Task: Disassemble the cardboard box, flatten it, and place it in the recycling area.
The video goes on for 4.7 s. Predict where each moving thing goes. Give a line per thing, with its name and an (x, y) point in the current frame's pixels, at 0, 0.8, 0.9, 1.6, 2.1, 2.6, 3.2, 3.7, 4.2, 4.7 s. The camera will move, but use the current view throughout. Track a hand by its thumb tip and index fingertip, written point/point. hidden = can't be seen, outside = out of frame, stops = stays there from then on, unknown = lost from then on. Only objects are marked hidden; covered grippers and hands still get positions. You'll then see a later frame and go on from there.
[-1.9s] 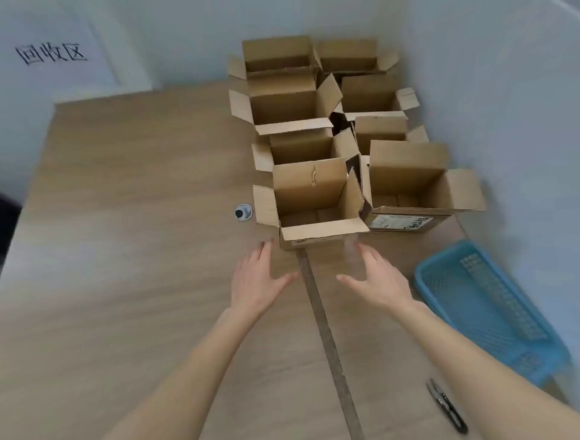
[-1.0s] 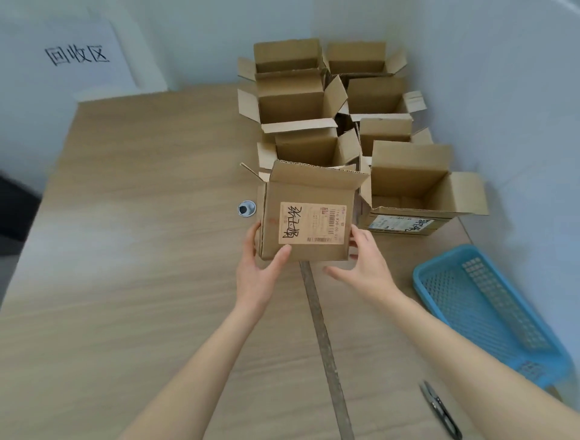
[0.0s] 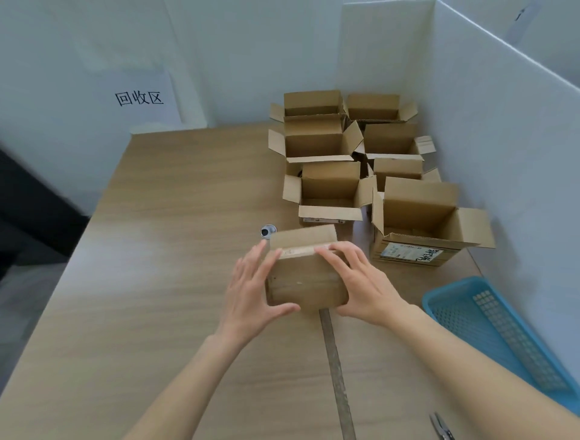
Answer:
small brown cardboard box: (305, 270) (296, 307) stops
left hand: (300, 307)/(279, 247) (307, 306)/(298, 262) (310, 298)/(303, 262) (331, 309)/(311, 274) (326, 296)/(310, 275) (329, 305)/(312, 271) (334, 325)/(313, 269) stops
right hand: (329, 309)/(320, 245) (310, 320)/(318, 258) (313, 320)/(322, 262) (335, 333)/(337, 307) (337, 326)/(338, 317) (341, 325)/(341, 322) (358, 324)/(359, 321) (341, 319)/(343, 319) (343, 320)/(345, 323) (341, 319)/(341, 319)

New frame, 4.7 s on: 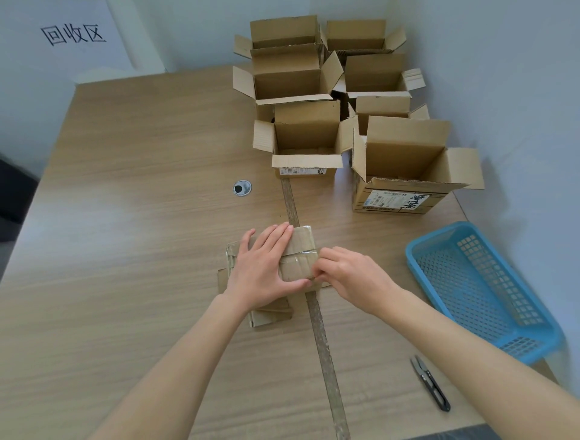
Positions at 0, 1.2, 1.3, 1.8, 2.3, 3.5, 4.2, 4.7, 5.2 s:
short strip of clear tape: hidden hidden hidden hidden (323, 264) (319, 243) (321, 248) (338, 246) (454, 260)
left hand: (310, 279)/(288, 225) (301, 291)/(291, 227) (301, 291)/(292, 227) (302, 292)/(292, 228) (292, 297)/(294, 236) (286, 273)/(279, 241) (286, 274)/(280, 238) (308, 261)/(296, 237) (385, 263)/(380, 235)
right hand: (319, 273)/(320, 274) (327, 280)/(322, 288) (321, 282)/(321, 288) (314, 296)/(323, 283) (329, 260)/(335, 257) (331, 233)/(330, 231) (328, 237)/(322, 237) (337, 246)/(333, 225) (463, 262)/(452, 258)

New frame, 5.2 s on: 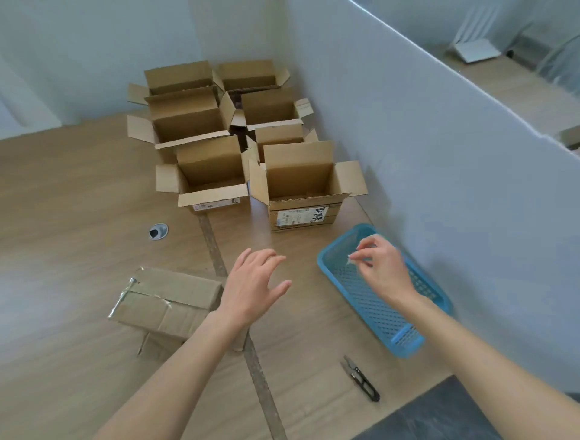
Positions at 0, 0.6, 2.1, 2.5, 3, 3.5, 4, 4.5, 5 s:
small brown cardboard box: (172, 308) (172, 308) (155, 299) (175, 294) (179, 293) stops
short strip of clear tape: (352, 260) (366, 278) (354, 273) stops
long strip of clear tape: (161, 298) (161, 298) (146, 284) (168, 279) (174, 280) (176, 284) (178, 288) stops
left hand: (290, 278)/(284, 253) (277, 282)/(273, 256) (165, 305)/(153, 275) (191, 299)/(174, 272) (198, 328)/(177, 275) stops
right hand: (359, 261)/(350, 259) (362, 280)/(368, 272) (187, 320)/(199, 297) (208, 306)/(216, 294) (205, 313)/(222, 286) (199, 315)/(223, 284) (204, 307)/(221, 295) (207, 303)/(223, 298) (219, 304)/(224, 308)

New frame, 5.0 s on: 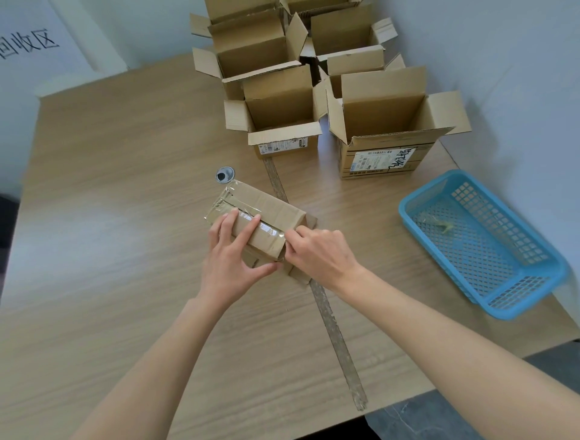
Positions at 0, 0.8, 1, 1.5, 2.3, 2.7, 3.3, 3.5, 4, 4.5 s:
small brown cardboard box: (259, 228) (258, 228) (259, 230) (277, 234) (280, 242) (283, 240) (281, 240) (280, 242) (280, 247) (279, 247)
long strip of clear tape: (260, 225) (261, 220) (268, 221) (282, 220) (282, 188) (300, 189) (312, 199) stops
left hand: (277, 263)/(256, 216) (277, 262)/(256, 216) (270, 269)/(257, 216) (282, 265)/(259, 203) (290, 263)/(276, 204) (286, 261)/(280, 205) (281, 260)/(280, 208) (277, 266)/(282, 219) (304, 250)/(286, 229) (303, 247)/(285, 228)
right hand: (296, 245)/(303, 249) (297, 239)/(301, 235) (291, 225)/(293, 222) (301, 233)/(309, 228) (278, 220)/(287, 215) (317, 170)/(320, 184) (324, 191)/(322, 194) (318, 198)/(309, 195) (294, 211)/(305, 190) (311, 193)/(314, 198)

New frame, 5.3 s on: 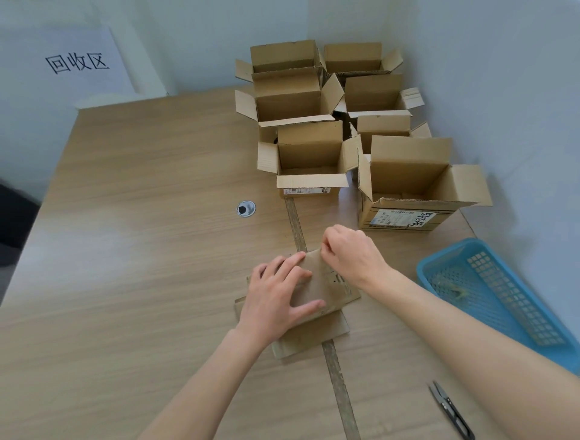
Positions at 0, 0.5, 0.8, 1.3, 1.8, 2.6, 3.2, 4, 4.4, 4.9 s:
small brown cardboard box: (299, 297) (299, 295) (298, 294) (300, 294) (303, 294) (308, 296) (317, 300) (343, 301) stops
long strip of clear tape: (330, 256) (340, 262) (346, 264) (354, 281) (371, 298) (425, 281) (475, 302) (484, 304) (489, 305) (489, 305)
small scrap of clear tape: hidden hidden hidden hidden hidden hidden hidden hidden (396, 254) (491, 294)
left hand: (322, 301)/(305, 279) (324, 302)/(306, 278) (323, 298)/(306, 275) (323, 297)/(305, 276) (316, 279)/(290, 281) (316, 281)/(291, 282) (324, 283)/(299, 285) (348, 283)/(334, 274) (329, 281)/(321, 266) (328, 284)/(324, 264)
right hand: (325, 239)/(328, 244) (345, 244)/(340, 249) (350, 254)/(350, 255) (347, 279)/(346, 274) (347, 302)/(345, 286) (424, 291)/(409, 276) (471, 304)/(468, 291) (474, 293)/(455, 280) (377, 261)/(386, 262) (486, 292)/(480, 283)

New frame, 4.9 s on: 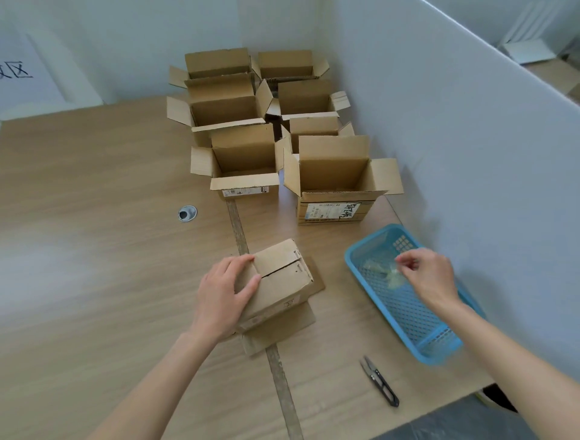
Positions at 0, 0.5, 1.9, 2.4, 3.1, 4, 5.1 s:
small brown cardboard box: (268, 289) (270, 290) (264, 290) (264, 291) (234, 234) (240, 301) (241, 299)
small scrap of clear tape: (396, 269) (394, 274) (383, 293) stops
left hand: (256, 276)/(252, 258) (258, 275)/(253, 258) (260, 273)/(250, 254) (262, 298)/(247, 251) (175, 284)/(199, 249) (235, 297)/(219, 292) (230, 314)/(198, 286)
right hand: (401, 270)/(395, 262) (396, 281)/(400, 269) (287, 301)/(291, 274) (282, 280)/(298, 265) (281, 213)/(271, 211) (240, 292)/(246, 262) (264, 304)/(275, 271)

